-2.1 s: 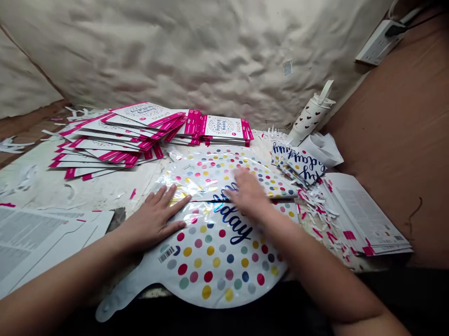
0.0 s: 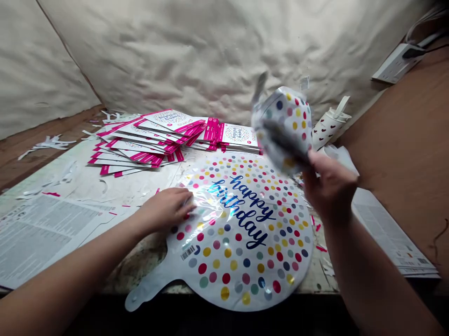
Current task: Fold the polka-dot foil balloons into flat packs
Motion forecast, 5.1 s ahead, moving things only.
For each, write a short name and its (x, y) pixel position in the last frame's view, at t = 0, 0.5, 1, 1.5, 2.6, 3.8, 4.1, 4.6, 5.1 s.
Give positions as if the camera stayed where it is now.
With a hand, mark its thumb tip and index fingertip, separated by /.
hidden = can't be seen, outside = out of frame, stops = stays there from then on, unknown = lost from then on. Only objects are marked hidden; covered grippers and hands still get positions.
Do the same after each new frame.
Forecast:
polka-dot foil birthday balloon: (283, 129) (240, 223) (236, 222) (241, 237) (243, 210) (244, 208) (239, 212) (237, 214) (326, 158)
left hand: (197, 207)/(195, 195) (222, 184)/(226, 164) (210, 173)/(206, 175) (257, 232)/(267, 214) (244, 246)/(241, 216) (240, 216)/(234, 221) (234, 213)/(230, 203) (236, 211)/(221, 195) (248, 210)/(244, 198)
right hand: (305, 165)/(298, 153) (267, 247)/(253, 242) (268, 245)/(254, 240) (278, 254)/(267, 256) (270, 230)/(264, 228) (258, 202)/(252, 196) (234, 215)/(230, 198) (235, 215)/(235, 195) (330, 178)/(327, 158)

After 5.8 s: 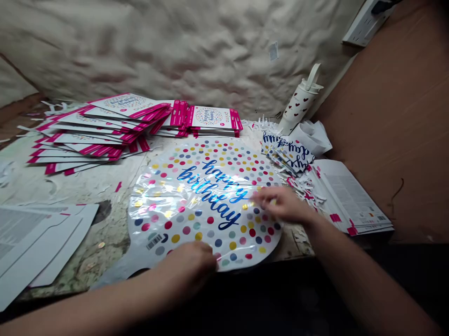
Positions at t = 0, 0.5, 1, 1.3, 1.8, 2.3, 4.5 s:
polka-dot foil birthday balloon: (207, 201) (205, 201) (206, 198) (204, 196) (203, 199) (205, 172) (201, 176)
left hand: (212, 270)/(216, 276) (222, 249)/(205, 240) (131, 255)/(149, 241) (126, 250)/(126, 221) (132, 244)/(153, 230) (143, 172)/(142, 181) unknown
right hand: (259, 201)/(253, 195) (223, 251)/(214, 241) (232, 232)/(232, 239) (240, 236)/(235, 241) (285, 235)/(267, 213) (268, 175)/(266, 181) (160, 207)/(136, 188)

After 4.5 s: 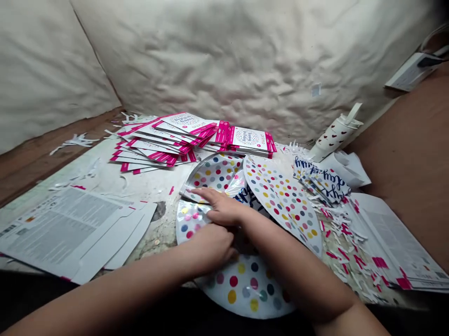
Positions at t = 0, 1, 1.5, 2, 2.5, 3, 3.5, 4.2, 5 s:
polka-dot foil birthday balloon: (249, 191) (228, 173) (339, 119) (249, 232) (251, 231) (250, 224) (251, 212) (274, 209) (250, 227)
right hand: (209, 213)/(192, 193) (215, 194)/(218, 190) (340, 156)/(335, 151) (278, 243)/(264, 236) (284, 241)/(269, 232) (279, 237)/(267, 229) (277, 238)/(274, 238) (314, 176)/(312, 175) (286, 238)/(272, 222)

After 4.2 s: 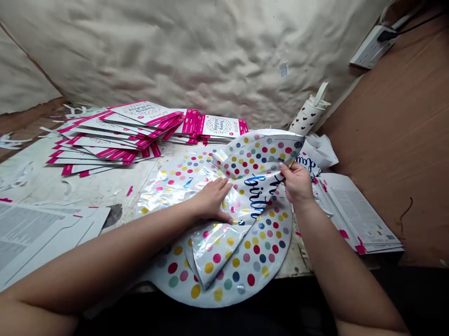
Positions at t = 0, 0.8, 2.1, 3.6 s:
polka-dot foil birthday balloon: (242, 201) (218, 221) (216, 196) (228, 205)
left hand: (234, 226)/(234, 188) (228, 200)/(229, 179) (224, 231)/(222, 207) (220, 206)/(210, 214)
right hand: (278, 163)/(278, 162) (255, 227)/(242, 213) (250, 187)/(251, 192) (238, 193)/(240, 190)

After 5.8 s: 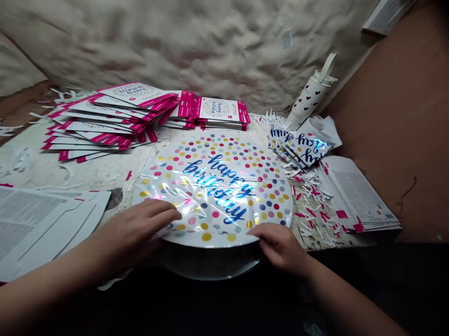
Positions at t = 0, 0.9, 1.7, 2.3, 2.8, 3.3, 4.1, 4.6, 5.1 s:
polka-dot foil birthday balloon: (216, 189) (209, 186) (221, 163) (217, 164) (218, 166) (212, 171) (270, 84) (211, 198) (210, 201)
left hand: (163, 233)/(183, 223) (141, 230)/(161, 218) (174, 170)/(178, 158) (206, 200)/(206, 180) (235, 209)/(223, 183) (185, 217)/(190, 215) (182, 194)/(177, 175) (188, 163)/(190, 139) (187, 158)/(191, 154)
right hand: (261, 243)/(245, 239) (287, 220)/(276, 215) (269, 159)/(277, 161) (264, 192)/(269, 180) (260, 160)/(273, 145) (181, 196)/(165, 183) (294, 126)/(290, 111) (244, 217)/(228, 210) (245, 219)/(229, 213)

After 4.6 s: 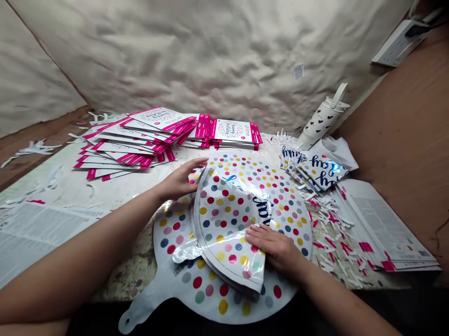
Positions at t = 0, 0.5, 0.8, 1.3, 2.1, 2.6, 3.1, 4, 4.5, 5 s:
polka-dot foil birthday balloon: (230, 226) (229, 230) (227, 229) (231, 237) (246, 230) (241, 200) (232, 233) (227, 240) (241, 208) (229, 219)
left hand: (206, 186)/(209, 161) (206, 180)/(208, 176) (201, 170)/(201, 168) (231, 217)/(238, 200) (219, 244)/(238, 242) (229, 220)/(216, 191) (205, 188)/(210, 179) (219, 221)/(213, 190) (227, 209)/(231, 203) (191, 179)/(188, 169)
right hand: (261, 245)/(245, 237) (262, 249)/(246, 241) (260, 246)/(244, 238) (272, 259)/(258, 256) (281, 204)/(277, 201) (281, 155)/(281, 153) (273, 269)/(259, 272) (263, 258)/(245, 252) (285, 160)/(282, 162) (279, 201)/(273, 188)

